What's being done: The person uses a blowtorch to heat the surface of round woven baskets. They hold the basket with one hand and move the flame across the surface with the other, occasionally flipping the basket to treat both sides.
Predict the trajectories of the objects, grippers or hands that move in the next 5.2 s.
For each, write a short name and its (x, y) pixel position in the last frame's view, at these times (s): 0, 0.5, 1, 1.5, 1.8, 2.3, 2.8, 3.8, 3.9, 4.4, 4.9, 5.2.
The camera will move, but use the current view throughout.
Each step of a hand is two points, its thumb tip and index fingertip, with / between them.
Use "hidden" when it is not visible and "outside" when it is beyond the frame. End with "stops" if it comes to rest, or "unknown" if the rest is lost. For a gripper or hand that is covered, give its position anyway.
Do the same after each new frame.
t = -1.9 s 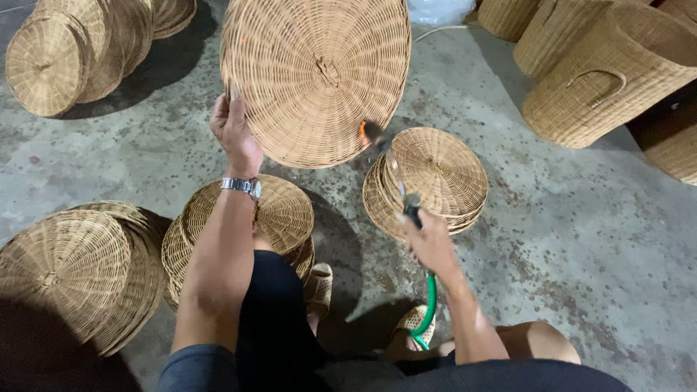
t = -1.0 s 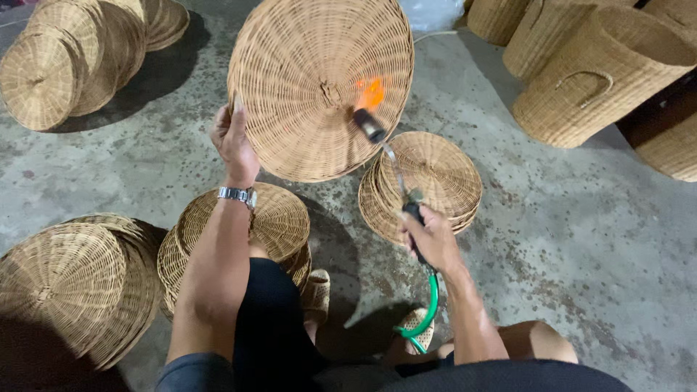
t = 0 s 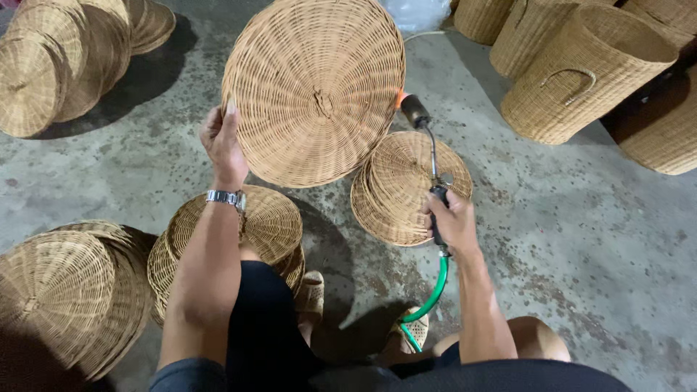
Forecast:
blowtorch with green hose: (436, 177) (410, 215) (429, 198) (460, 179) (463, 170) (430, 146) (412, 164) (399, 217) (414, 220) (394, 172) (502, 180) (499, 196)
round woven basket lid: (316, 94) (310, 90) (305, 87) (319, 108) (322, 121) (331, 146) (336, 131) (334, 113) (331, 113) (344, 131) (353, 184) (319, 221)
left hand: (234, 115)/(237, 113) (226, 109)/(232, 105) (221, 111)/(228, 108) (237, 114)/(242, 112) (248, 113)/(251, 125) (275, 121)/(278, 124) (271, 114)/(278, 120) (254, 106)/(267, 117) (248, 107)/(261, 117) (275, 114)/(287, 119) (343, 174)/(342, 171) (312, 186)/(325, 173)
right hand: (429, 195)/(428, 208) (411, 234)/(415, 248) (433, 218)/(435, 232) (458, 189)/(460, 202) (461, 182)/(461, 196) (429, 166)/(431, 180) (409, 187)/(412, 199) (403, 238)/(407, 249) (417, 240)/(420, 252) (398, 193)/(403, 204) (492, 196)/(490, 209) (491, 213)/(487, 223)

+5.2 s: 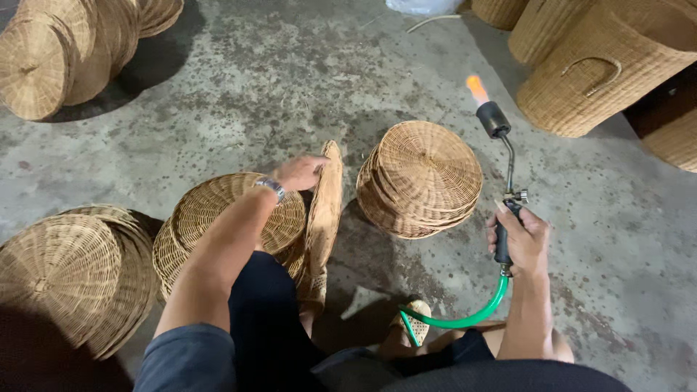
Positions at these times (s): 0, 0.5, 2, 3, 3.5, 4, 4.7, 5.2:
blowtorch with green hose: (510, 189) (429, 198) (448, 152) (440, 184) (413, 174) (459, 145) (406, 150) (386, 193)
round woven basket lid: (325, 209) (335, 164) (336, 105) (313, 71) (322, 78) (306, 71) (317, 69) (287, 53)
left hand: (318, 174)/(331, 161) (315, 132)/(318, 113) (252, 92)/(250, 65) (219, 81)/(209, 55) (243, 85)/(235, 59) (217, 83)/(208, 55) (242, 81)/(232, 56) (213, 78)/(201, 52)
right hand: (501, 206)/(496, 217) (425, 216)/(426, 229) (443, 177)/(443, 188) (436, 209)/(435, 221) (407, 196)/(412, 208) (451, 160)/(455, 175) (403, 180)/(409, 193) (390, 217)/(396, 229)

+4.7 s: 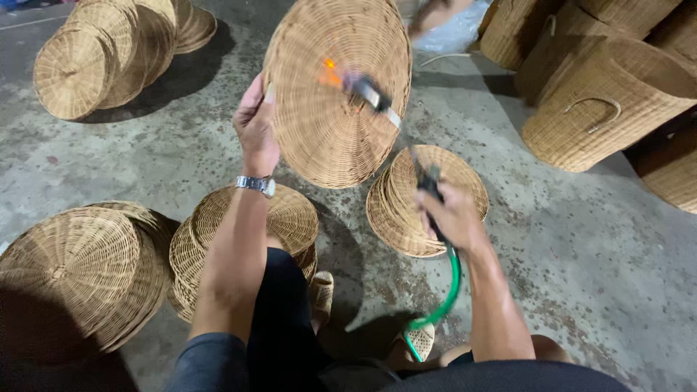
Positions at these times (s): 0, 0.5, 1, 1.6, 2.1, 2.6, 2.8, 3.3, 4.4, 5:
blowtorch with green hose: (419, 169) (399, 208) (432, 213) (459, 200) (490, 155) (456, 198) (467, 156) (413, 216) (598, 236) (564, 235)
round woven basket lid: (340, 89) (315, 73) (289, 66) (312, 81) (338, 103) (344, 107) (355, 118) (331, 93) (465, 145) (435, 187)
left hand: (271, 96)/(263, 72) (244, 91)/(235, 68) (217, 89)/(206, 68) (230, 90)/(223, 67) (253, 98)/(253, 73) (269, 106)/(269, 79) (295, 109)/(293, 85) (271, 100)/(265, 78) (471, 178)/(486, 172) (355, 213)/(355, 202)
right hand: (415, 197)/(420, 209) (402, 231)/(407, 244) (430, 234)/(433, 247) (456, 217)/(455, 230) (485, 173)/(483, 186) (453, 217)/(459, 233) (460, 173)/(463, 188) (417, 235)/(425, 245) (581, 248)/(572, 260) (552, 254)/(548, 254)

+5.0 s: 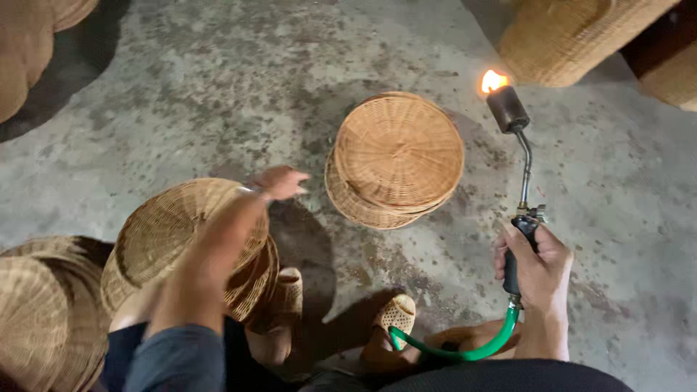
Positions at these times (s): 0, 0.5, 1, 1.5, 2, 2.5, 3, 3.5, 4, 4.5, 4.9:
blowtorch with green hose: (524, 205) (462, 176) (447, 179) (349, 206) (364, 213) (352, 198) (378, 174) (388, 160) (374, 150) (341, 152) (339, 153)
round woven basket lid: (192, 232) (185, 227) (180, 220) (194, 115) (196, 78) (196, 76) (196, 85) (211, 98) (216, 116) (230, 123) (229, 123)
left hand: (307, 191)/(307, 177) (150, 255)/(135, 254) (134, 237)/(115, 240) (110, 110)/(109, 132) (106, 91)/(115, 76) (105, 90)/(112, 75) (109, 96)/(118, 81) (127, 98)/(135, 86) (143, 103)/(149, 90) (164, 103)/(166, 94) (171, 99)/(168, 93)
right hand: (511, 229)/(507, 229) (452, 204)/(456, 210) (439, 201)/(443, 209) (355, 230)/(357, 234) (359, 240)/(363, 249) (352, 221)/(359, 231) (371, 200)/(373, 210) (384, 182)/(386, 193) (375, 172)/(377, 183) (333, 179)/(343, 190) (335, 184)/(345, 196)

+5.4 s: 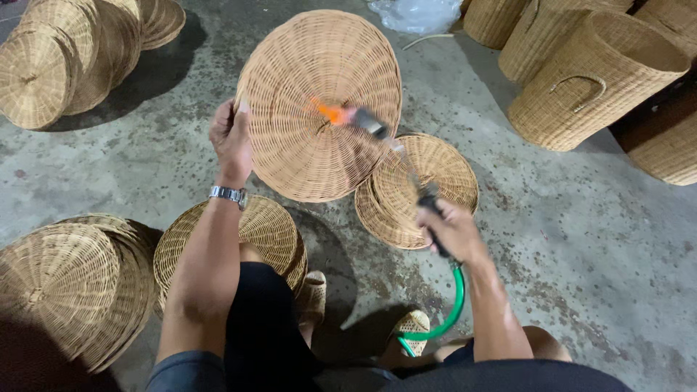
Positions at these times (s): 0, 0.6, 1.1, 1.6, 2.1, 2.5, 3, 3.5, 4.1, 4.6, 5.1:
blowtorch with green hose: (419, 188) (468, 142) (482, 138) (495, 150) (421, 183) (398, 209) (394, 186) (434, 201) (434, 189) (451, 187) (441, 194)
round woven basket lid: (320, 108) (357, 114) (390, 181) (374, 180) (356, 136) (323, 92) (311, 78) (306, 78) (324, 91) (327, 124) (329, 152)
left hand: (241, 108)/(245, 101) (256, 115)/(258, 104) (329, 157)/(311, 112) (321, 152)/(321, 152) (298, 128)/(300, 129) (260, 114)/(261, 108) (244, 112)/(245, 101) (236, 106)/(238, 102) (253, 110)/(255, 104) (270, 112)/(254, 124) (295, 115)/(278, 120)
right hand: (419, 213)/(420, 220) (448, 156)/(450, 160) (454, 168)/(473, 174) (479, 164)/(481, 176) (415, 202)/(425, 209) (393, 233)/(398, 240) (390, 206)/(395, 218) (432, 215)/(434, 229) (434, 206)/(434, 217) (440, 203)/(443, 216) (437, 208)/(440, 220)

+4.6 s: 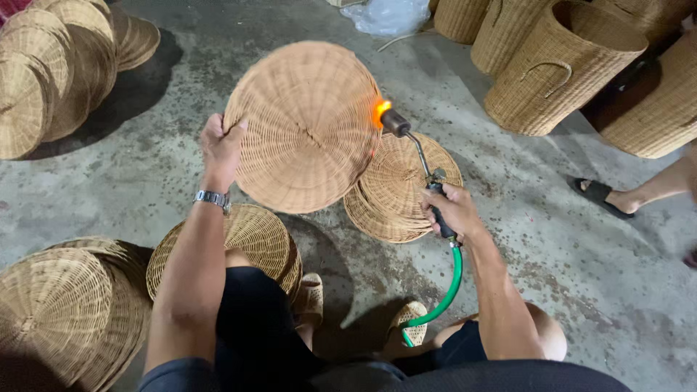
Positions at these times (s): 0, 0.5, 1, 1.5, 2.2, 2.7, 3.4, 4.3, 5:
blowtorch with green hose: (429, 177) (421, 185) (430, 199) (453, 217) (394, 205) (402, 198) (399, 198) (436, 203) (428, 207)
round woven basket lid: (303, 127) (307, 155) (312, 163) (320, 165) (288, 193) (303, 167) (317, 137) (303, 115) (291, 99)
left hand: (244, 120)/(229, 133) (269, 121)/(252, 127) (308, 130)/(307, 117) (303, 141)/(301, 125) (283, 156)/(287, 141) (275, 137)/(269, 127) (250, 128)/(250, 111) (221, 122)/(217, 106) (210, 114)/(203, 99)
right hand: (420, 194)/(425, 206) (419, 199)/(423, 211) (431, 214)/(434, 225) (453, 234)/(451, 240) (393, 218)/(396, 226) (402, 215)/(404, 224) (400, 216)/(404, 225) (435, 214)/(437, 228) (428, 228)/(431, 239)

